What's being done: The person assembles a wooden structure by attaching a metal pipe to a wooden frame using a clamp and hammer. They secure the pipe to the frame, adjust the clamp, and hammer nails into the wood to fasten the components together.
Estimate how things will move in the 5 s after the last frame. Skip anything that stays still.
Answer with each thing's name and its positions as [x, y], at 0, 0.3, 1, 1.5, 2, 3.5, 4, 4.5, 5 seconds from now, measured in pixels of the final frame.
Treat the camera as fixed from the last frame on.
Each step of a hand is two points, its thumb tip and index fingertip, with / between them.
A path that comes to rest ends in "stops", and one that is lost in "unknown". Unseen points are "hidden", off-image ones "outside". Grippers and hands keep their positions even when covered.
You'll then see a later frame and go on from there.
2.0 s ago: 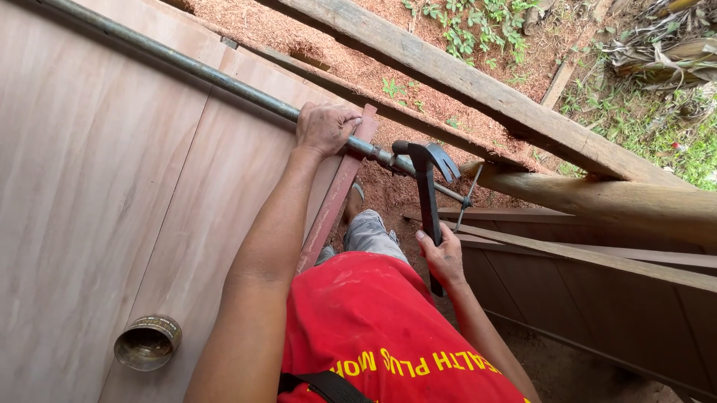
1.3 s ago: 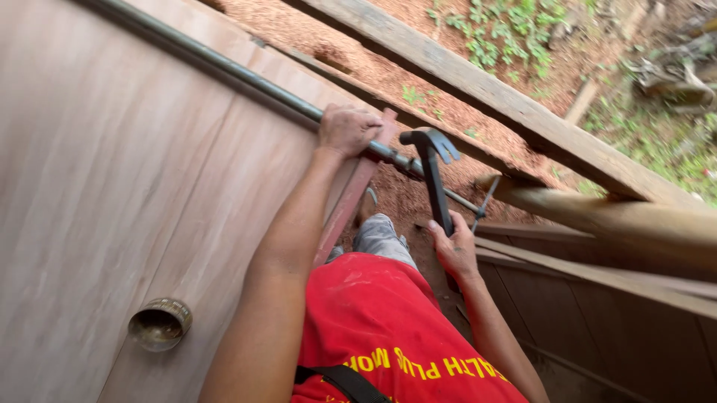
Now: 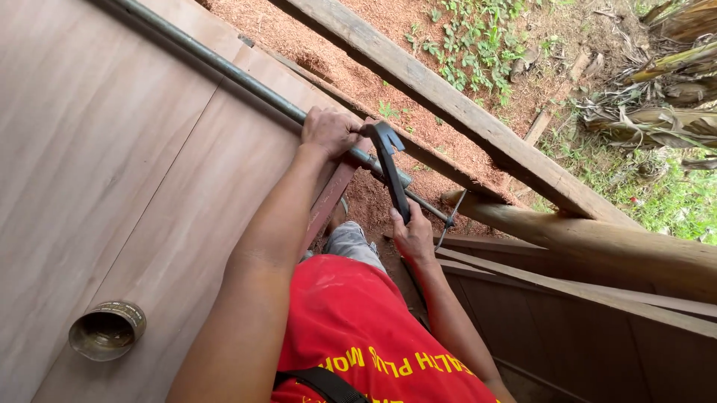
black claw hammer: [392, 179] [419, 176] [397, 173] [391, 174] [386, 172] [383, 184] [421, 206] [405, 194] [380, 179]
left hand: [361, 137]/[360, 138] [328, 139]/[325, 120] [345, 207]/[326, 169] [345, 205]/[327, 168] [343, 206]/[327, 168] [332, 198]/[329, 170] stops
right hand: [393, 211]/[401, 200] [410, 215]/[417, 203] [390, 208]/[395, 203] [385, 211]/[393, 205] [382, 210]/[389, 205] [379, 216]/[384, 216] [387, 220]/[395, 220] [392, 214]/[395, 216] [379, 210]/[387, 215]

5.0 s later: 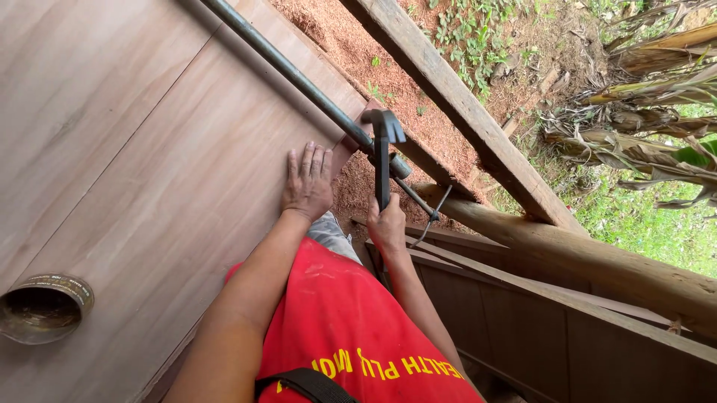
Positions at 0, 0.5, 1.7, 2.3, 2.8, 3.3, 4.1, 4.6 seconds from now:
black claw hammer: [382, 166] [387, 160] [427, 183] [400, 215] [327, 238] [271, 243] [266, 234] [264, 239]
left hand: [328, 178]/[328, 148] [329, 176]/[328, 148] [317, 200]/[306, 155] [312, 209]/[306, 171] [130, 259]/[106, 248] [63, 318]/[51, 311] [32, 301]/[30, 298] [124, 314]/[107, 305]
right hand: [378, 198]/[384, 203] [375, 193]/[384, 195] [407, 223]/[418, 210] [391, 243]/[402, 231] [339, 255]/[350, 238] [300, 254]/[303, 233] [301, 253]/[305, 231] [301, 257]/[303, 237]

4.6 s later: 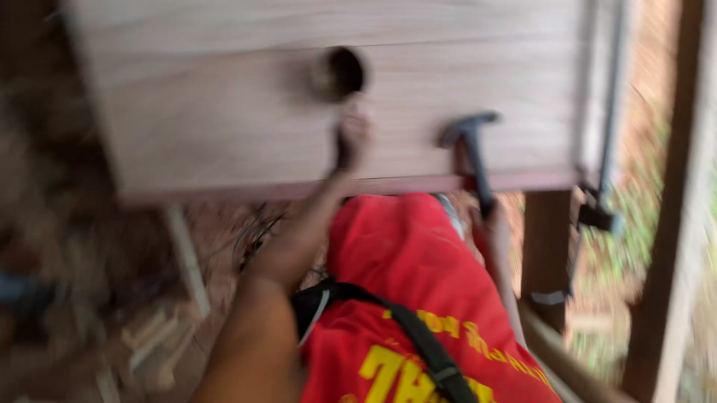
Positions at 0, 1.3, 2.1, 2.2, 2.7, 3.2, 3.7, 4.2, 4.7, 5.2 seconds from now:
black claw hammer: [476, 168] [300, 144] [266, 131] stops
left hand: [364, 117]/[366, 101] [190, 259]/[191, 255] [154, 207]/[157, 204] [152, 207]/[156, 203] [155, 205]/[166, 200] [155, 202]/[164, 194] [156, 199]/[161, 192] [146, 200]/[149, 191] [160, 214]/[164, 204] [164, 216]/[169, 205]
right hand: [471, 207]/[483, 197] [315, 178]/[316, 152] [130, 209]/[116, 205] [131, 210]/[116, 205] [110, 182]/[103, 180] [115, 186]/[107, 185] [120, 181]/[112, 181] [113, 197]/[105, 195] stops

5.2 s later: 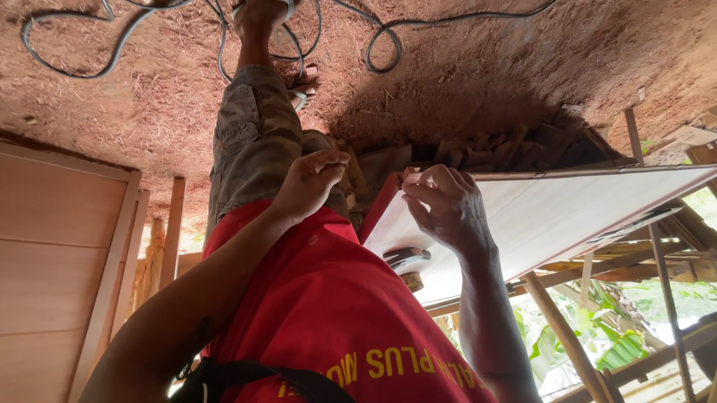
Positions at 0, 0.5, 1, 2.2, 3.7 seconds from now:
black claw hammer: [404, 259] [404, 259] [404, 259] [404, 259] [378, 255]
left hand: [340, 171]/[348, 158] [377, 177]/[381, 157] [400, 171]/[395, 161] [328, 313]/[334, 305] [305, 229]/[306, 213]
right hand: [404, 199]/[407, 190] [435, 199]/[434, 199] [368, 266]/[367, 264] [339, 331]/[335, 324] [344, 284]/[368, 284]

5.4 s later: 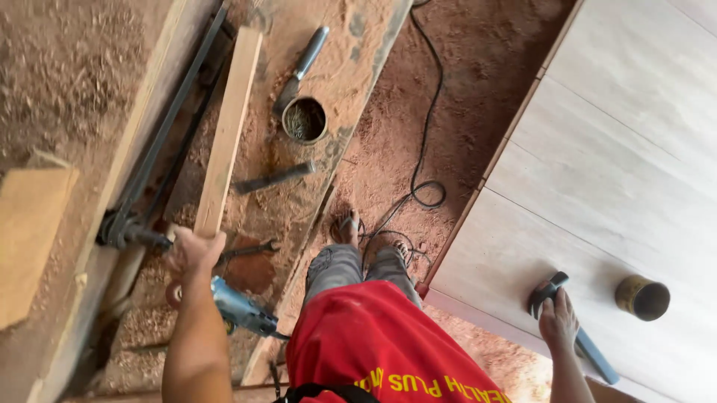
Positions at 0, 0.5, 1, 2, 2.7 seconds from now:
black claw hammer: [574, 329] [577, 327] [587, 193] [657, 17] outside
short wooden plank: [229, 134] [328, 12] outside outside outside
right hand: [551, 295]/[566, 282] [548, 312]/[567, 300] [573, 186]/[586, 187] [651, 10]/[654, 25] outside/[660, 5]

